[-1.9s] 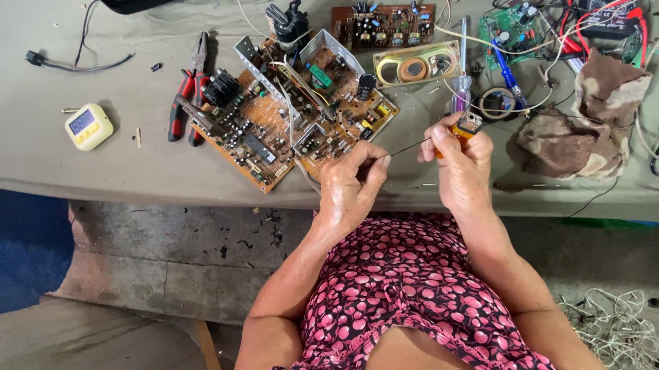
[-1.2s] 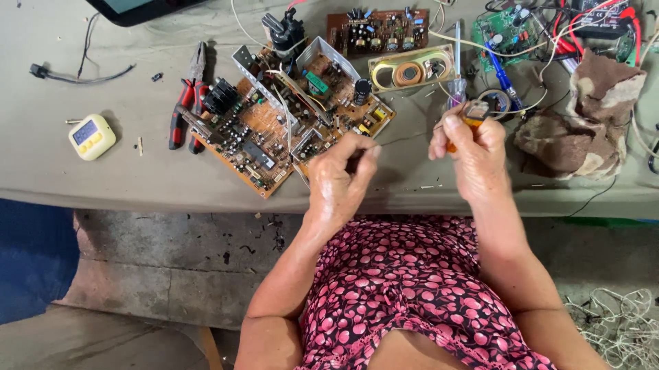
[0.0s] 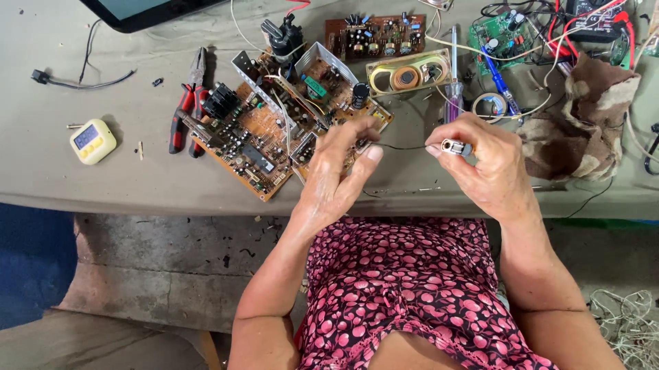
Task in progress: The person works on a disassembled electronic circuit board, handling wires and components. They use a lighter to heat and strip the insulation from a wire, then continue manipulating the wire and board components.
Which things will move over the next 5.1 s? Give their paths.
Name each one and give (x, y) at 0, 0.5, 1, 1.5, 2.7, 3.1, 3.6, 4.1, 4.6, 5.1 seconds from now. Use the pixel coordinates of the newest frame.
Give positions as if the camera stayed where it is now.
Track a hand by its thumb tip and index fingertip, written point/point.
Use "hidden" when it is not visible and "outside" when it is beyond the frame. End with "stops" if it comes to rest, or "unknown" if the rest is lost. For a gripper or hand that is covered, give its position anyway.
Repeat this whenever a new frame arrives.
orange lighter: (456, 149) (456, 151) (454, 153) (466, 148) (516, 93) (525, 97) (515, 93) (507, 104) (468, 129) (454, 131)
thin black wire: (399, 148) (402, 152) (410, 153) (409, 146) (417, 128) (419, 158) (422, 151) (416, 124) (417, 126) (418, 132)
left hand: (377, 153)/(381, 125) (395, 162)/(383, 107) (406, 157)/(405, 153) (391, 142)/(395, 131) (376, 137)/(384, 133) (407, 155)/(414, 151) (402, 144)/(408, 145) (395, 128)/(396, 134) (397, 132)/(402, 139) (400, 137)/(405, 146)
right hand: (434, 142)/(426, 138) (436, 146)/(428, 142) (431, 149)/(427, 149) (440, 145)/(438, 147) (494, 99)/(507, 81) (510, 94)/(531, 92) (509, 94)/(522, 72) (527, 92)/(499, 80) (436, 137)/(440, 119) (428, 133)/(429, 128)

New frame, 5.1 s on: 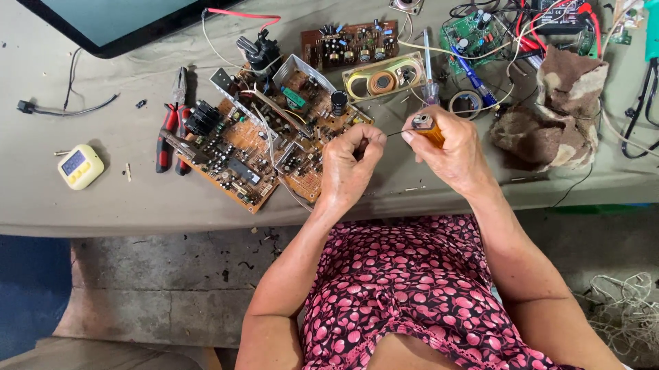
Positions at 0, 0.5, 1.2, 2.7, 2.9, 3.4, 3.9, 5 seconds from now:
orange lighter: (429, 131) (426, 137) (426, 142) (433, 138) (432, 134) (447, 127) (486, 99) (442, 130)
left hand: (378, 140)/(383, 148) (386, 147)/(396, 152) (386, 149)/(395, 152) (376, 146)/(382, 154) (375, 148)/(382, 159) (371, 145)/(380, 152) (340, 138)/(345, 149) (387, 142)/(399, 144)
right hand: (405, 134)/(405, 129) (409, 138)/(406, 124) (409, 142)/(409, 132) (405, 142)/(404, 127) (408, 136)/(404, 133) (421, 132)/(420, 127) (456, 99)/(457, 101) (417, 130)/(406, 120)

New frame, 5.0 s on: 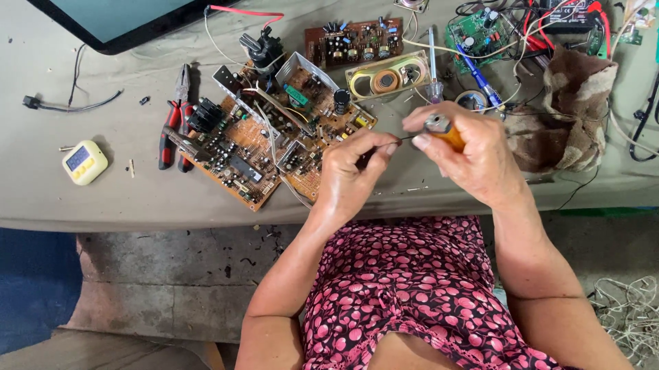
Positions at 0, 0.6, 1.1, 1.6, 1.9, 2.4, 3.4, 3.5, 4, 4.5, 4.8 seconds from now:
orange lighter: (445, 133) (434, 142) (431, 140) (438, 137) (429, 139) (429, 159) (401, 175) (413, 170) (452, 118) (442, 106) (441, 108)
thin black wire: (406, 138) (397, 144) (393, 145) (395, 140) (390, 144) (347, 177) (358, 174) (351, 174) (399, 140) (369, 143) (394, 154)
left hand: (389, 144)/(401, 146) (387, 148)/(393, 155) (381, 151)/(385, 162) (372, 149)/(377, 162) (375, 152)/(380, 162) (342, 134)/(353, 138) (329, 105)/(341, 95) (328, 106)/(341, 99) (381, 146)/(390, 148) (278, 218)/(267, 195) (360, 185)/(356, 150)
right hand: (419, 132)/(408, 122) (410, 142)/(401, 140) (406, 141)/(401, 140) (407, 139)/(401, 119) (403, 143)/(401, 135) (437, 126)/(407, 153) (389, 179)/(384, 173) (402, 179)/(397, 176) (422, 119)/(415, 114) (424, 109)/(431, 119) (411, 116)/(419, 126)

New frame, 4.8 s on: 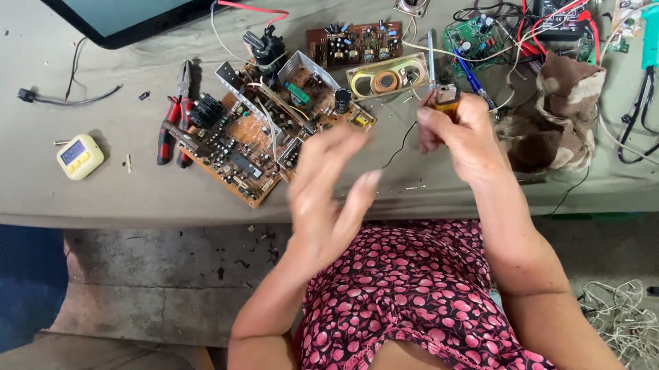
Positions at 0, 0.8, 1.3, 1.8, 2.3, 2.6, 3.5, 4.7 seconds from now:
orange lighter: (445, 106) (453, 126) (446, 135) (424, 115) (421, 116) (430, 120) (439, 119) (444, 129)
thin black wire: (398, 150) (395, 154) (398, 158) (388, 130) (383, 131) (389, 133) (396, 134) (405, 136)
left hand: (373, 173)/(368, 139) (377, 166)/(379, 170) (379, 170)/(383, 179) (383, 136)/(387, 139) (369, 134)/(376, 144) (382, 142)/(385, 145) (385, 142)/(392, 144) (391, 145)/(397, 147)
right hand: (415, 113)/(423, 122) (414, 133)/(413, 138) (407, 141)/(406, 140) (391, 122)/(391, 124) (390, 120)/(392, 128) (395, 124)/(396, 130) (405, 124)/(403, 127) (410, 136)/(406, 132)

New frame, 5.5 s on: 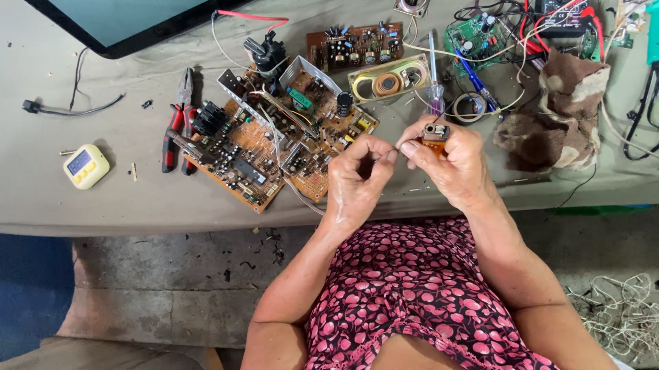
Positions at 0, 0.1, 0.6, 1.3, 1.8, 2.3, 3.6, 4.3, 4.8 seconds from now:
orange lighter: (435, 139) (436, 138) (434, 135) (429, 136) (437, 133) (416, 160) (398, 162) stops
thin black wire: (397, 150) (396, 148) (398, 142) (395, 147) (398, 150) (389, 139) (382, 144) (388, 139) (389, 139)
left hand: (387, 156)/(393, 160) (385, 154)/(390, 159) (383, 151)/(386, 157) (382, 152)/(384, 163) (385, 158)/(387, 169) (371, 150)/(379, 152) (368, 152)/(370, 156) stops
right hand: (403, 146)/(403, 141) (405, 145)/(399, 139) (405, 144)/(401, 138) (403, 146)/(399, 139) (404, 139)/(403, 146) (417, 147)/(397, 173) (403, 138)/(382, 167) (398, 140)/(376, 159) (393, 146)/(377, 165)

